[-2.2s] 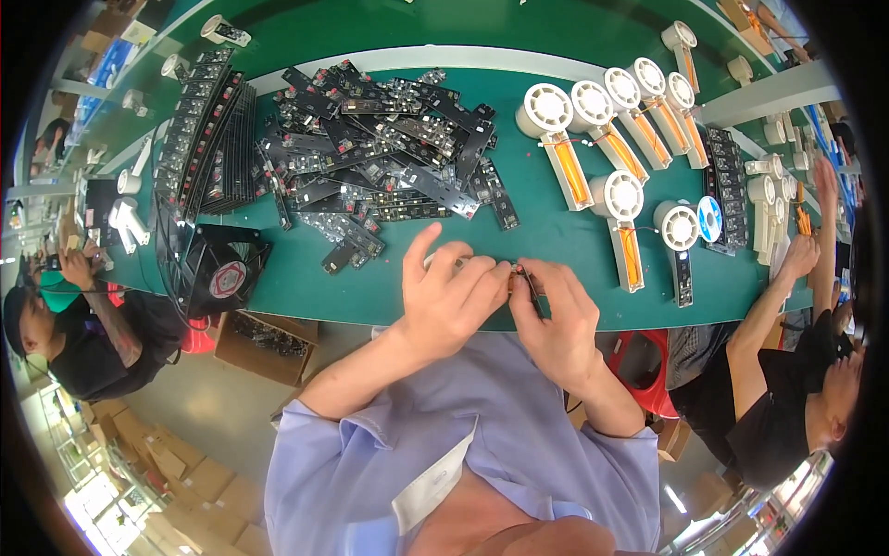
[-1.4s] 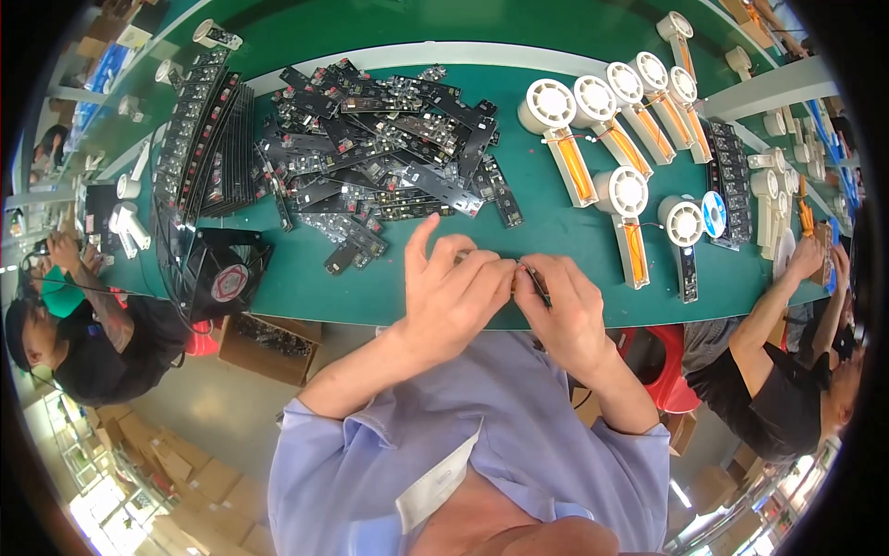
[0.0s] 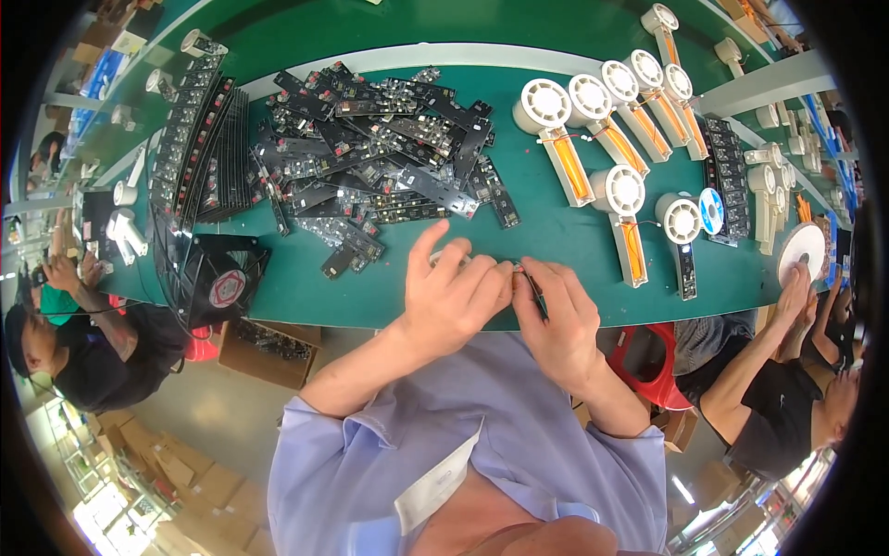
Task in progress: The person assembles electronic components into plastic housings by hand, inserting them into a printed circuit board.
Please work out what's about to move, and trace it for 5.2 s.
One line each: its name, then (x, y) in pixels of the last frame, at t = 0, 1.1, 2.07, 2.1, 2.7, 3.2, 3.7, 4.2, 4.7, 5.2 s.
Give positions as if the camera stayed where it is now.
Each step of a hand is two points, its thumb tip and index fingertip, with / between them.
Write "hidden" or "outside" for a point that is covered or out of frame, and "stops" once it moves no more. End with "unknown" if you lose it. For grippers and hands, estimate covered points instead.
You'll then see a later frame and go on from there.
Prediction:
white handheld fan housing with orange battery: (469, 263) (478, 273) (500, 272) (499, 272) (502, 270) (498, 266) (479, 267) (470, 283) (462, 269) (470, 266)
black circuit board: (535, 291) (543, 275) (534, 299) (533, 298) (517, 276) (513, 274) (514, 267) (502, 287) (497, 283) (523, 288)
left hand: (499, 271)/(501, 266) (464, 302)/(487, 290) (497, 279)/(500, 271) (498, 280)/(501, 271) (495, 272)/(499, 271) (492, 273)/(501, 269) (485, 278)/(490, 270) (473, 291)/(485, 265) (459, 309)/(472, 296) (462, 299)/(480, 283)
right hand: (521, 279)/(526, 259) (524, 267)/(529, 252) (516, 286)/(522, 261) (516, 286)/(522, 261) (515, 287)/(522, 257) (517, 283)/(517, 257) (517, 290)/(511, 262) (508, 301)/(505, 279) (500, 298)/(497, 275) (509, 292)/(510, 266)

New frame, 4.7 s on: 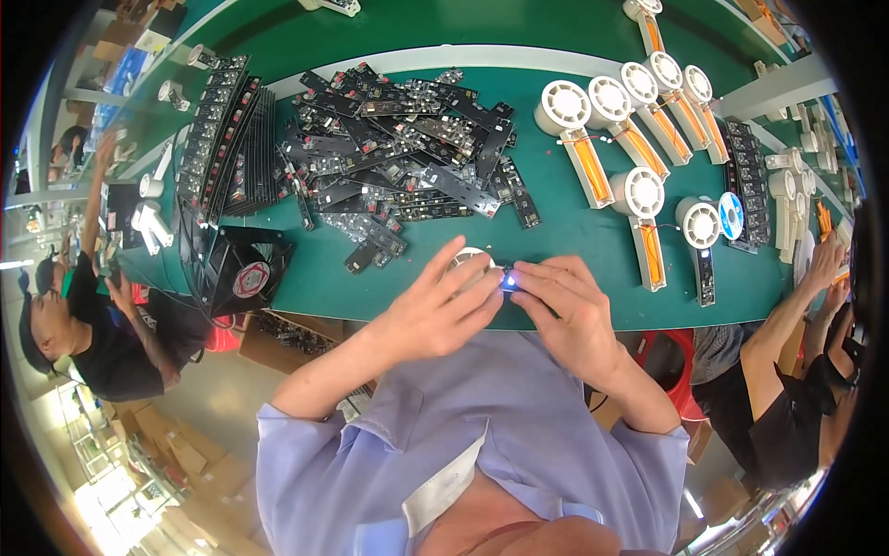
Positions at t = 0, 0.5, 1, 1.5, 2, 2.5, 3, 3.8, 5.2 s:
white handheld fan housing with orange battery: (483, 268) (491, 265) (491, 264) (494, 283) (521, 138) outside stops
black circuit board: (517, 282) (542, 289) (544, 289) (510, 277) (559, 163) outside outside outside hidden
white handheld fan housing with orange battery: (646, 18) (646, 18) (646, 18) (646, 18) (646, 18) (646, 18) outside (504, 284) (492, 268)
black circuit board: hidden hidden hidden hidden hidden hidden hidden (573, 259) (545, 284)
left hand: (479, 307)/(492, 295) (482, 297)/(500, 282) (476, 300)/(491, 280) (494, 291)/(509, 272) (442, 231)/(443, 212) (453, 133)/(467, 103) (433, 113)/(436, 111) (465, 292)/(488, 271) (497, 291)/(499, 279)
right hand: (519, 298)/(517, 274) (528, 292)/(530, 267) (529, 292)/(533, 267) (518, 293)/(510, 271) (573, 195)/(573, 164) outside (542, 15)/outside (573, 241)/(574, 201) (515, 283)/(528, 256)

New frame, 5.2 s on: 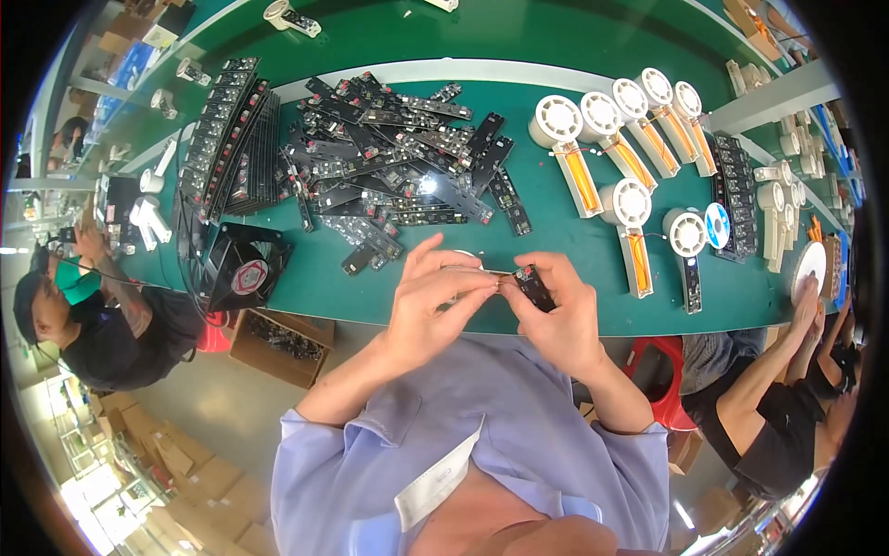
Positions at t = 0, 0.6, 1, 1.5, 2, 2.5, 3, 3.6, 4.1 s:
white handheld fan housing with orange battery: (483, 272) (481, 278) (485, 285) (495, 275) (495, 272) (500, 273) (498, 275) (499, 280) (506, 276)
left hand: (488, 295)/(491, 283) (494, 297)/(497, 286) (488, 282)/(489, 276) (499, 283)/(501, 275) (500, 281)/(504, 277) (498, 278)/(505, 277) (504, 287)/(506, 276) (497, 300)/(508, 294) (499, 284)/(504, 278)
right hand: (506, 288)/(519, 262) (512, 285)/(523, 261) (516, 281)/(528, 255) (521, 287)/(524, 265) (521, 291)/(525, 268) (522, 290)/(525, 269) (522, 286)/(526, 268) (532, 279)/(536, 260) (521, 291)/(526, 268)

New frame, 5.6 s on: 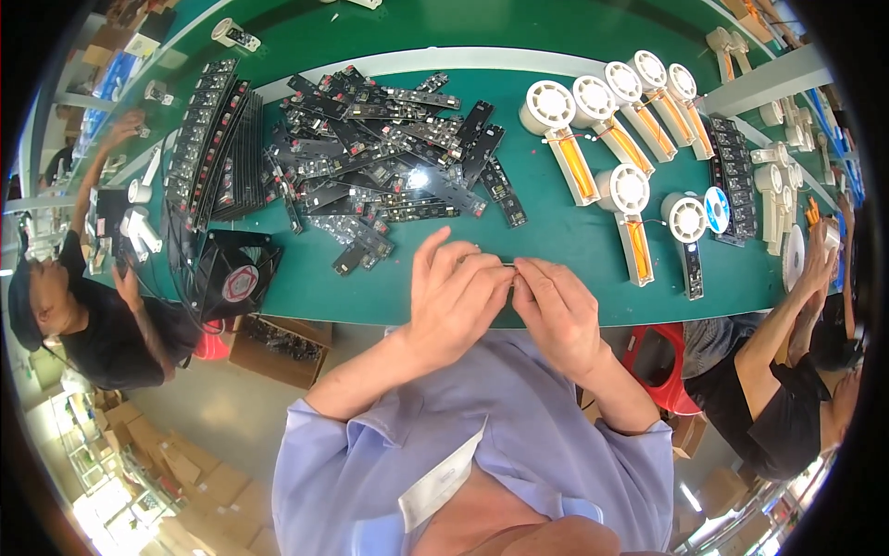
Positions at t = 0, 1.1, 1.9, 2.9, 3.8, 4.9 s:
white handheld fan housing with orange battery: (503, 267) (485, 270) (478, 283) outside outside outside
black circuit board: (518, 272) (540, 288) (493, 277) outside outside outside
white handheld fan housing with orange battery: (560, 135) (560, 135) (560, 135) (560, 135) (531, 204) (522, 256)
black circuit board: hidden hidden hidden hidden (416, 78) (602, 253)
left hand: (500, 282)/(504, 273) (474, 295)/(484, 282) (477, 289)/(486, 269) (446, 218)/(441, 202) (422, 91)/(411, 70) (445, 283)/(458, 251)
right hand: (520, 283)/(521, 259) (518, 294)/(527, 266) (498, 291)/(497, 274) outside (555, 247)/(561, 188) (566, 268)/(559, 246)

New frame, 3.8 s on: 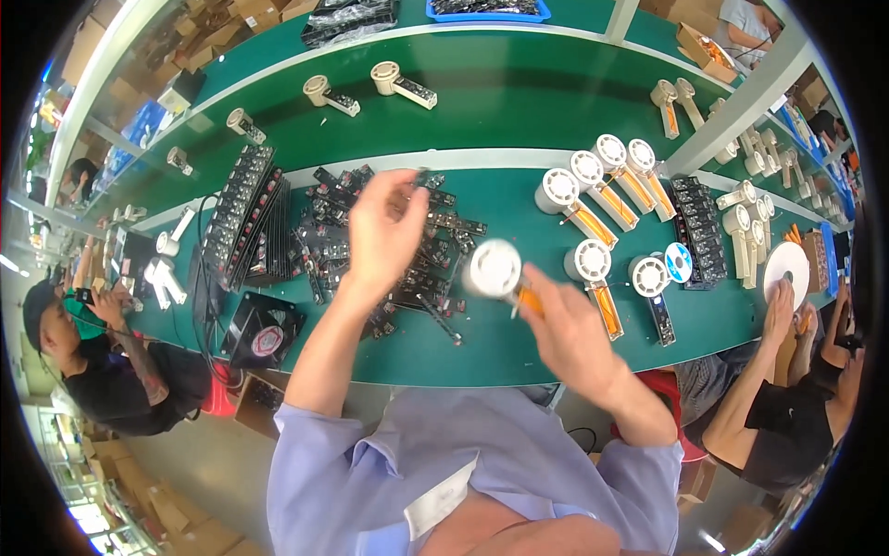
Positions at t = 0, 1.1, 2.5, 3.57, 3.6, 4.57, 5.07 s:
white handheld fan housing with orange battery: (510, 281) (505, 324) (513, 322) (514, 314) (514, 314) hidden hidden
black circuit board: (418, 181) (571, 315) (543, 336) (547, 347) (544, 344) hidden hidden
left hand: (423, 192)/(414, 174) (442, 349)/(452, 321) (515, 346)/(520, 338) (515, 338)/(516, 334) (515, 336)/(515, 332) (503, 284)/(504, 274) (516, 262)/(517, 247)
right hand: (533, 315)/(532, 266) (541, 331)/(535, 314) (528, 335)/(528, 317) (535, 342)/(539, 326) (536, 341)/(539, 325) unknown

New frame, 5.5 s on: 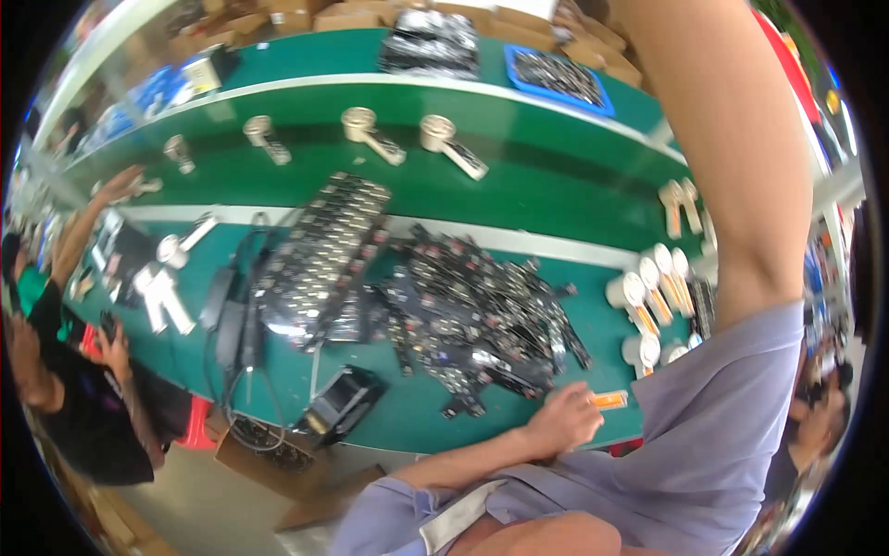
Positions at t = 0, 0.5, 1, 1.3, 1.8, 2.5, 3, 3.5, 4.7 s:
white handheld fan housing with orange battery: (594, 402) (585, 427) (577, 415) stops
black circuit board: hidden hidden (600, 393) (613, 399) (597, 426) (593, 430) (590, 429) (582, 421) (593, 428)
left hand: (596, 424)/(592, 419) (576, 430)/(585, 428) (568, 422)/(573, 419) stops

